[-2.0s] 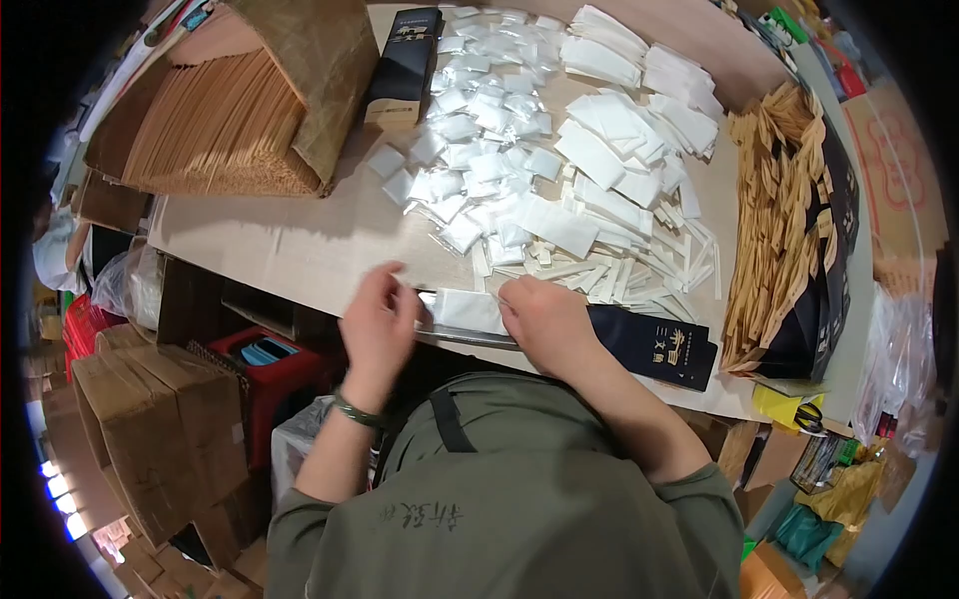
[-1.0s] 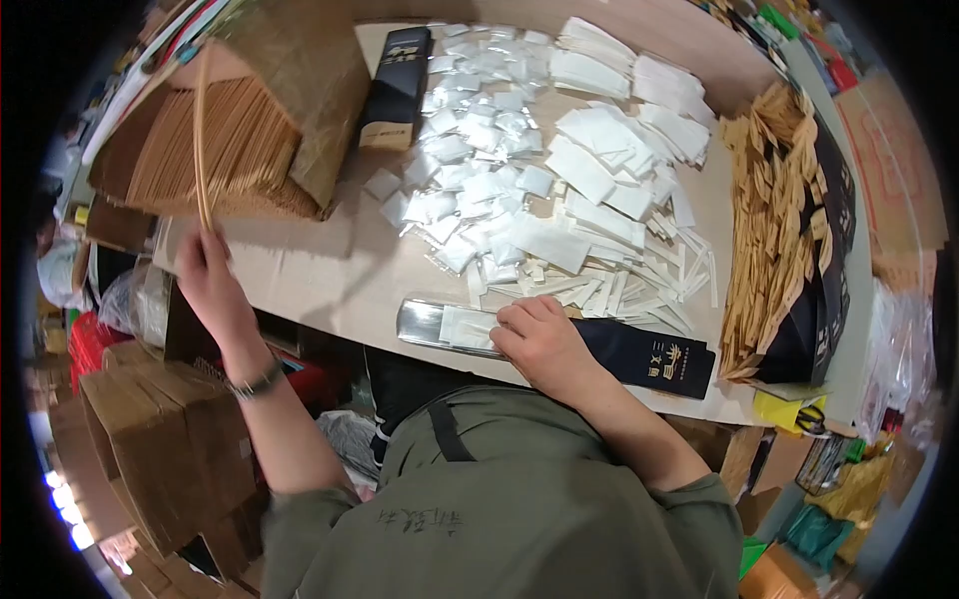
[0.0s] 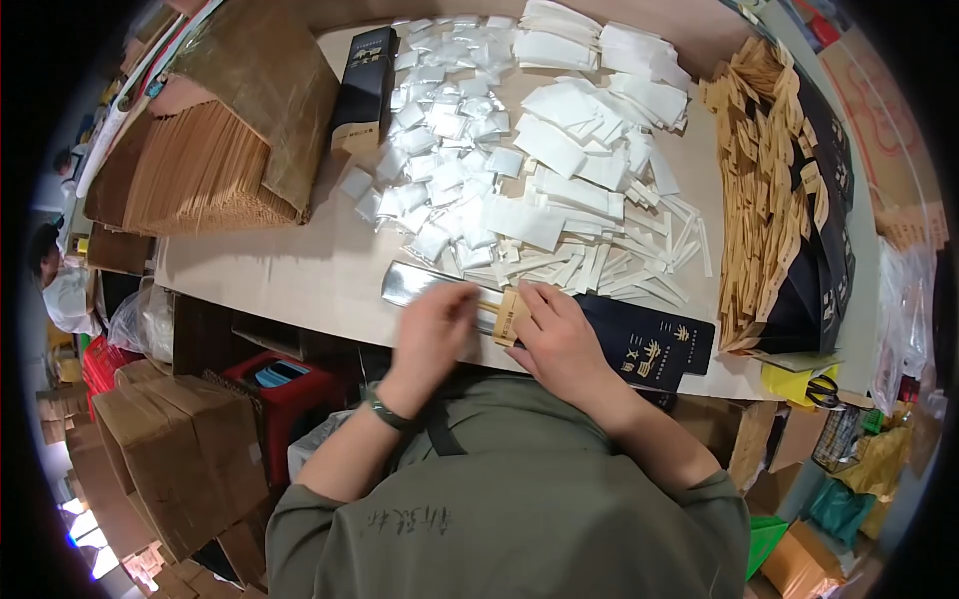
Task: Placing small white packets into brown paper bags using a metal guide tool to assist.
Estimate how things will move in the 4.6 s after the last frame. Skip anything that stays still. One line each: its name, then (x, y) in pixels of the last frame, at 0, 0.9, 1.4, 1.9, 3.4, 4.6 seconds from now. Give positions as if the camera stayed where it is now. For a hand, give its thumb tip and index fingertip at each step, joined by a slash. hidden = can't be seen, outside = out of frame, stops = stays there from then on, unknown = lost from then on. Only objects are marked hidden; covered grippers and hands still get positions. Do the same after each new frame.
metal guide tool: (437, 294) (416, 294) (520, 319) (554, 337) (454, 325) (454, 325)
black and tan paper sleeve: (607, 340) (786, 283) hidden hidden hidden hidden
black and tan paper sleeve: (682, 338) (682, 338) (682, 338) (671, 349) (614, 337) (614, 337)
white folded napkin: hidden hidden hidden (518, 227) (518, 227) (450, 321)
left hand: (475, 311)/(477, 294) (419, 352)/(394, 334) (501, 389)/(489, 350) (506, 395)/(498, 357) (406, 205)/(414, 176) (246, 168)/(237, 172)
right hand: (519, 354)/(521, 322) (809, 310)/(839, 247) (839, 233)/(837, 225) (559, 361)/(577, 337) (660, 282)/(664, 276) (475, 331)/(480, 330)

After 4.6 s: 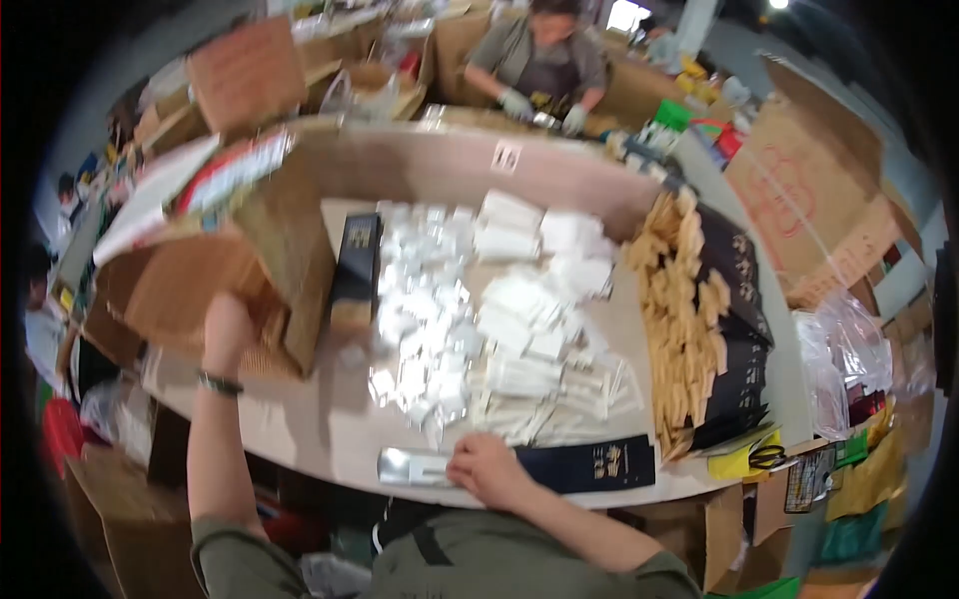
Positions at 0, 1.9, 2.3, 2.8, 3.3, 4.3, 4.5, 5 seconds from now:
metal guide tool: (427, 469) (438, 400) (553, 484) (447, 479) (433, 466) stops
black and tan paper sleeve: hidden (585, 468) (620, 467) (591, 464) (563, 472) stops
white folded napkin: hidden hidden hidden hidden hidden (438, 451) (442, 464) (452, 465)
small clear square packet: hidden hidden hidden hidden (447, 395) (419, 463) hidden hidden
left hand: (254, 312)/(244, 313) (427, 468)/(409, 453) (502, 516)/(500, 487) (438, 502)/(437, 451) (450, 406)/(443, 384) (399, 442)/(376, 441) (252, 296)/(241, 297) (221, 309)/(222, 300)
right hand: (453, 475)/(457, 474) (632, 362)/(634, 364) (520, 484)/(522, 463) (506, 465)/(515, 467) (534, 438)/(535, 429) (465, 450)/(470, 445) (468, 474)/(474, 469) (484, 483)/(495, 469)

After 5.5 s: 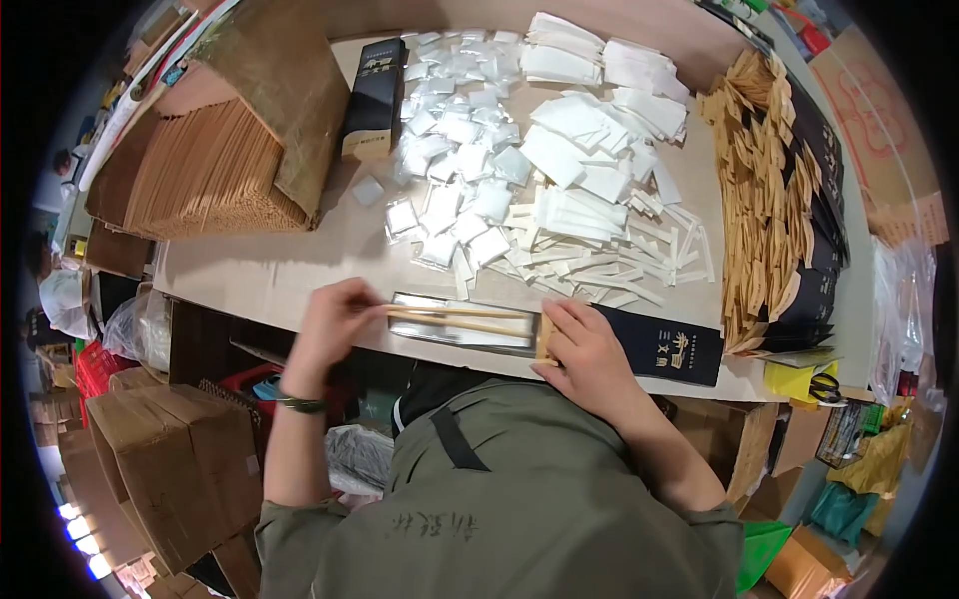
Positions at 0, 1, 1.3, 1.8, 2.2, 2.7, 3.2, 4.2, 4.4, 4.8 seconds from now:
metal guide tool: (462, 325) (480, 251) (622, 384) (481, 341) (470, 319) stops
black and tan paper sleeve: hidden (656, 345) (669, 347) (657, 349) (604, 338) (604, 338) (604, 338) (633, 345) (626, 350) (656, 347)
white folded napkin: hidden hidden hidden hidden hidden (582, 212) (551, 233) (466, 306) hidden hidden
small clear square packet: hidden hidden hidden hidden (472, 189) (461, 315) (469, 321) hidden hidden hidden
left hand: (395, 315)/(392, 312) (463, 333)/(438, 309) (553, 407)/(576, 368) (459, 371)/(466, 308) (488, 212)/(467, 184) (448, 298)/(450, 292) (246, 148)/(240, 143) (406, 314)/(408, 308) (468, 312)/(467, 299) (529, 327)/(521, 293)
right hand: (541, 366)/(550, 341) (684, 221)/(701, 230) (579, 357)/(577, 323) (554, 321)/(563, 326) (592, 286)/(602, 276) (610, 211)/(614, 206) (558, 261)/(565, 263) (529, 364)/(539, 335) (520, 367)/(520, 320) (539, 360)/(529, 321)

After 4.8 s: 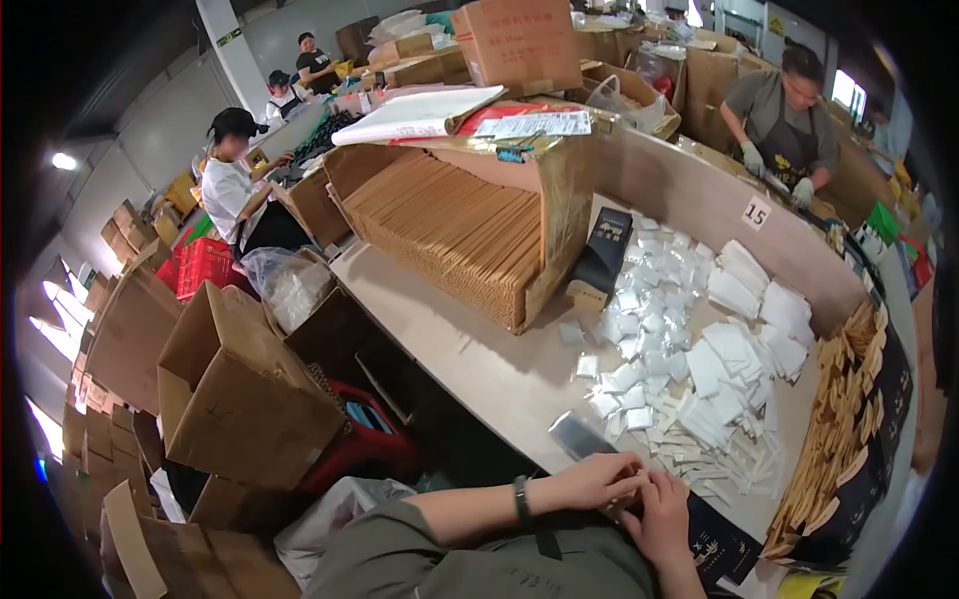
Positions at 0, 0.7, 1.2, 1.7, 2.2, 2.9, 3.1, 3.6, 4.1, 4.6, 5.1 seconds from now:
metal guide tool: (581, 439) (712, 528) (697, 539) (649, 480) (652, 476) (630, 456) stops
black and tan paper sleeve: hidden (748, 510) (689, 503) (734, 545) (750, 526) (703, 493) stops
pair of wooden chopsticks: hidden hidden hidden hidden hidden hidden hidden hidden hidden (484, 217) (584, 357)
small clear square packet: hidden hidden hidden hidden hidden (631, 363) (612, 364) (600, 468) stops
left hand: (634, 488)/(640, 462) (624, 550)/(656, 526) (635, 539)/(658, 519) (601, 502)/(612, 466) (599, 472)/(628, 440) (627, 367)/(624, 363) (615, 369)/(613, 362) (591, 464)/(602, 455) (493, 236)/(488, 233) (462, 241)/(465, 232) (531, 394)/(534, 387)
right hand: (625, 516)/(637, 484) (657, 528)/(676, 498) (661, 516)/(674, 502) (663, 505)/(665, 509) (657, 492)/(660, 492) (711, 494)/(719, 491) (713, 494)/(721, 492) (722, 440)/(726, 441) (662, 434)/(669, 431) (651, 414)/(658, 413) (644, 419)/(650, 420)

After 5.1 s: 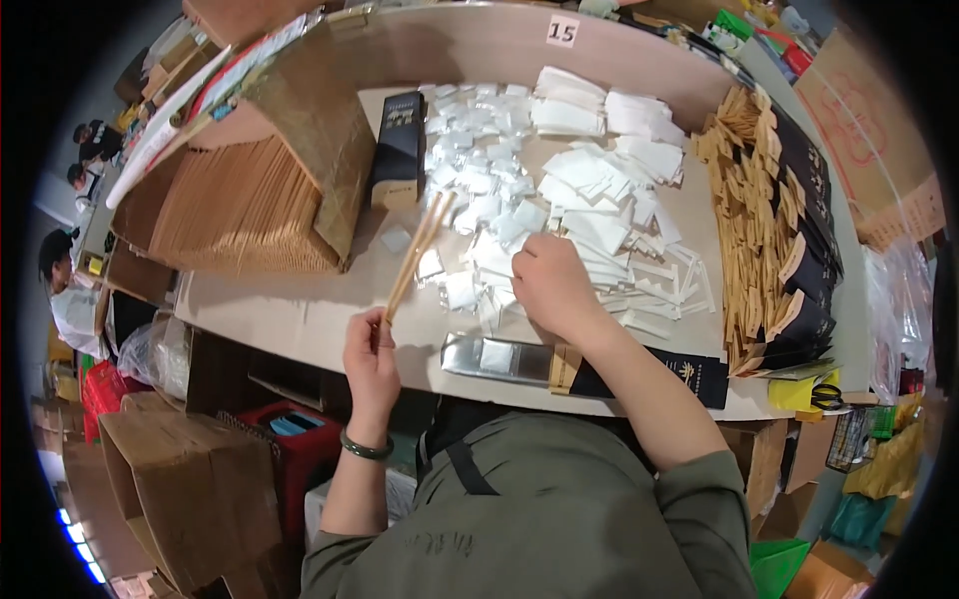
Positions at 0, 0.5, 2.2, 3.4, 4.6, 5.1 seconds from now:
metal guide tool: (502, 361) (502, 361) (499, 283) (525, 366) (489, 361) (489, 361)
black and tan paper sleeve: hidden hidden (651, 369) (666, 366) (630, 364) (630, 364)
pair of wooden chopsticks: (418, 255) (387, 274) hidden hidden hidden hidden
white folded napkin: (499, 255) (487, 331) hidden hidden hidden hidden
white folded napkin: hidden hidden hidden hidden (577, 275) (495, 363)
left hand: (385, 323)/(386, 314) (367, 338)/(368, 330) (504, 330)/(476, 303) (515, 402)/(529, 341) (372, 286)/(363, 265) (263, 194)/(264, 197)
right hand: (519, 285)/(526, 283) (515, 354)/(520, 347) (740, 249)/(743, 244) (553, 363)/(560, 368) (599, 291)/(605, 292) (524, 374)/(530, 366)

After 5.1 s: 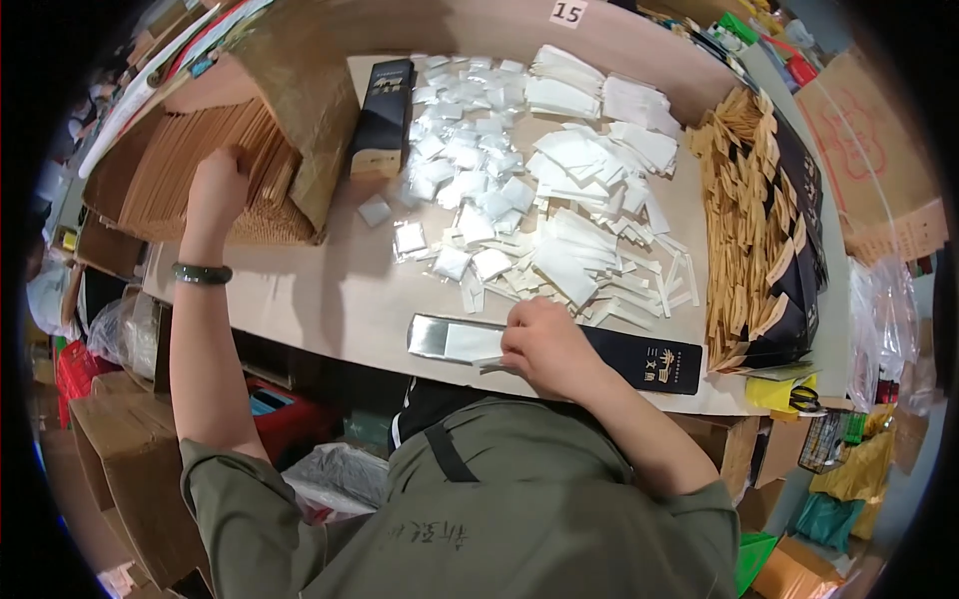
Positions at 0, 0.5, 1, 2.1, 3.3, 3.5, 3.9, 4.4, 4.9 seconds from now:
metal guide tool: (465, 341) (465, 341) (465, 341) (471, 263) (482, 340) (478, 356) (465, 344) stops
black and tan paper sleeve: hidden hidden hidden (644, 363) (659, 357) (651, 356) (617, 366) stops
pair of wooden chopsticks: (252, 139) (214, 140) (445, 338) hidden hidden hidden hidden hidden hidden
white folded napkin: (566, 274) (566, 274) (566, 274) (566, 274) (566, 274) (566, 274) (566, 274) (559, 265) (466, 334)
small clear square packet: (409, 238) (409, 238) (409, 238) (409, 238) (409, 238) (409, 238) (411, 240) (469, 345) hidden
thin white toothpick packet: (491, 362) (480, 338) (481, 334) hidden hidden hidden hidden hidden hidden
left hand: (241, 157)/(242, 161) (205, 163)/(196, 162) (353, 327)/(355, 328) (458, 340)/(441, 317) (467, 379)/(468, 316) (477, 388)/(490, 327) (405, 256)/(414, 222) (470, 348)/(458, 337) (284, 168)/(271, 156)
right hand: (504, 355)/(510, 348) (515, 357)/(525, 347) (538, 382)/(552, 360) (707, 240)/(707, 238) (546, 341)/(556, 343) (526, 349)/(536, 350) (628, 317)/(636, 310) (572, 291)/(581, 289) (497, 351)/(500, 343)

